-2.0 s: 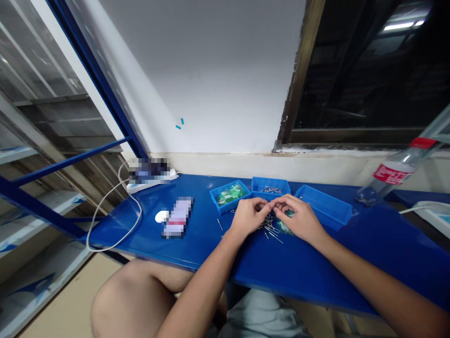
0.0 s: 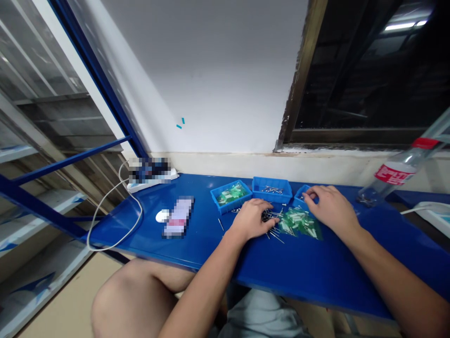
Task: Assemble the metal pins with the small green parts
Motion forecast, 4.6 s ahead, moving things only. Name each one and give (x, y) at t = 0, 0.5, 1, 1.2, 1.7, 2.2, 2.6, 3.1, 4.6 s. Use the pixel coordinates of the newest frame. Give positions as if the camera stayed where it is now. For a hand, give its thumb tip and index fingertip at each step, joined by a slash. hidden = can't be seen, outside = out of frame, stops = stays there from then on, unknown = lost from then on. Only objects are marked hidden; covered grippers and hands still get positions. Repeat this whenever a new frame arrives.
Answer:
left hand: (280, 222)/(276, 209) (269, 217)/(273, 211) (266, 214)/(273, 210) (266, 215)/(273, 212) (267, 216)/(274, 211) (265, 216)/(273, 212) (268, 216)/(272, 215) (268, 216)/(273, 214) (277, 206)/(279, 201)
right hand: (306, 195)/(307, 197) (288, 201)/(287, 201) (276, 210)/(274, 210) (276, 210)/(273, 211) (276, 210)/(274, 210) (276, 209)/(273, 210) (276, 210)/(273, 210) (276, 209)/(274, 210) (280, 207)/(276, 203)

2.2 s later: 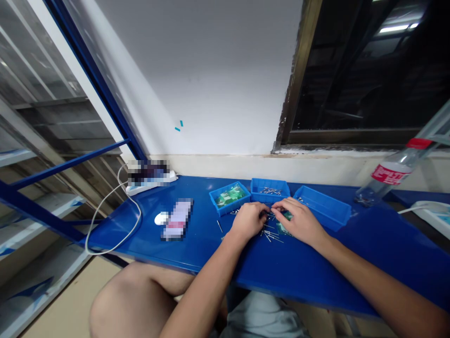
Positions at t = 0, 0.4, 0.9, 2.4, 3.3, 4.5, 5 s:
left hand: (264, 217)/(272, 213) (268, 217)/(271, 216) (267, 217)/(272, 215) (276, 207)/(278, 202) (270, 211)/(274, 208) (270, 210)/(276, 206) (274, 206)/(276, 208)

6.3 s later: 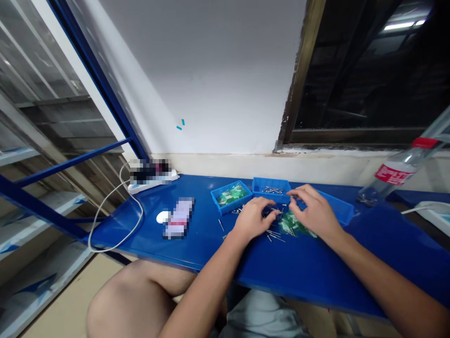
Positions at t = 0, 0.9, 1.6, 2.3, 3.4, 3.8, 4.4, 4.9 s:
left hand: (280, 213)/(279, 205) (267, 212)/(275, 210) (276, 206)/(275, 193) (271, 211)/(268, 207) (277, 206)/(274, 206) (278, 205)/(276, 204) (271, 213)/(274, 210) (269, 217)/(272, 212)
right hand: (293, 199)/(287, 196) (280, 207)/(278, 207) (282, 210)/(276, 201) (276, 207)/(275, 206) (274, 211)/(274, 208) (275, 210)/(270, 208) (285, 195)/(279, 199) (281, 197)/(280, 208)

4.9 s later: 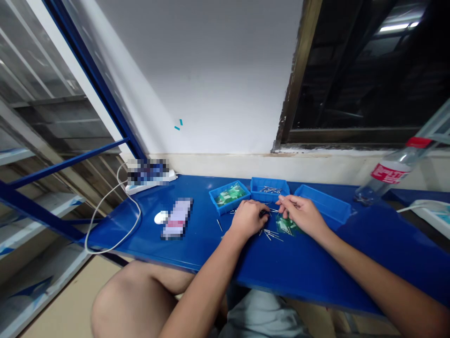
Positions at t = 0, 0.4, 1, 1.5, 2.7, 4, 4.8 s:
small clear bag of green parts: (284, 225) (284, 225) (284, 225) (284, 225) (284, 225) (284, 225) (283, 216)
left hand: (267, 217)/(271, 212) (265, 217)/(271, 215) (267, 207)/(271, 199) (270, 207)/(272, 194) (271, 209)/(271, 194) (288, 235)/(287, 216) (276, 217)/(279, 218)
right hand: (280, 197)/(279, 208) (278, 199)/(279, 210) (277, 207)/(273, 204) (276, 211)/(274, 207) (276, 205)/(275, 208) (281, 195)/(279, 205) (282, 197)/(280, 204)

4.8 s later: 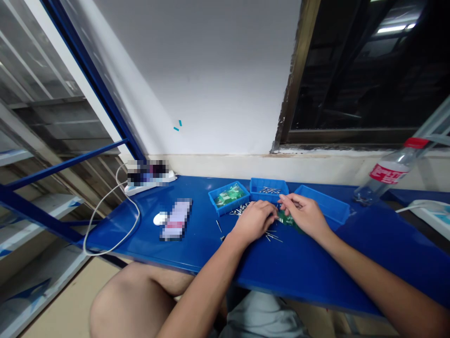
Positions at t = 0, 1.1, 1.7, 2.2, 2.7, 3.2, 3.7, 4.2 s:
small clear bag of green parts: (283, 217) (277, 202) (264, 199) (273, 201) (266, 200) (270, 203) (275, 202) (266, 198)
left hand: (275, 218)/(278, 219) (273, 204)/(269, 195) (269, 204)/(268, 195) (272, 206)/(265, 192) (266, 203)/(269, 197) (271, 205)/(271, 201) (269, 205)/(274, 204) (274, 204)/(273, 201)
right hand: (281, 198)/(279, 205) (274, 209)/(275, 202) (274, 209)/(272, 200) (277, 205)/(276, 203) (275, 206)/(275, 200) (277, 206)/(276, 203) (281, 203)/(277, 204) (281, 208)/(275, 215)

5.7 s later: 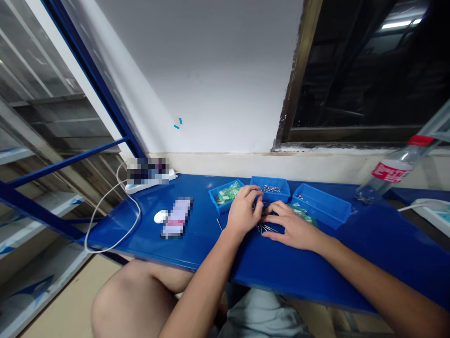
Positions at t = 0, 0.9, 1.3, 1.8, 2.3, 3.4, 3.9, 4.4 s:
left hand: (261, 200)/(266, 197) (268, 206)/(272, 207) (267, 204)/(272, 203) (274, 205)/(276, 200) (268, 205)/(264, 197) (274, 207)/(267, 196) (277, 204)/(275, 194) (275, 201)/(269, 202)
right hand: (265, 236)/(259, 226) (272, 217)/(269, 220) (272, 213)/(268, 215) (278, 205)/(275, 204) (273, 206)/(270, 204) (280, 201)/(279, 205) (277, 206)/(271, 208) (272, 210)/(270, 208)

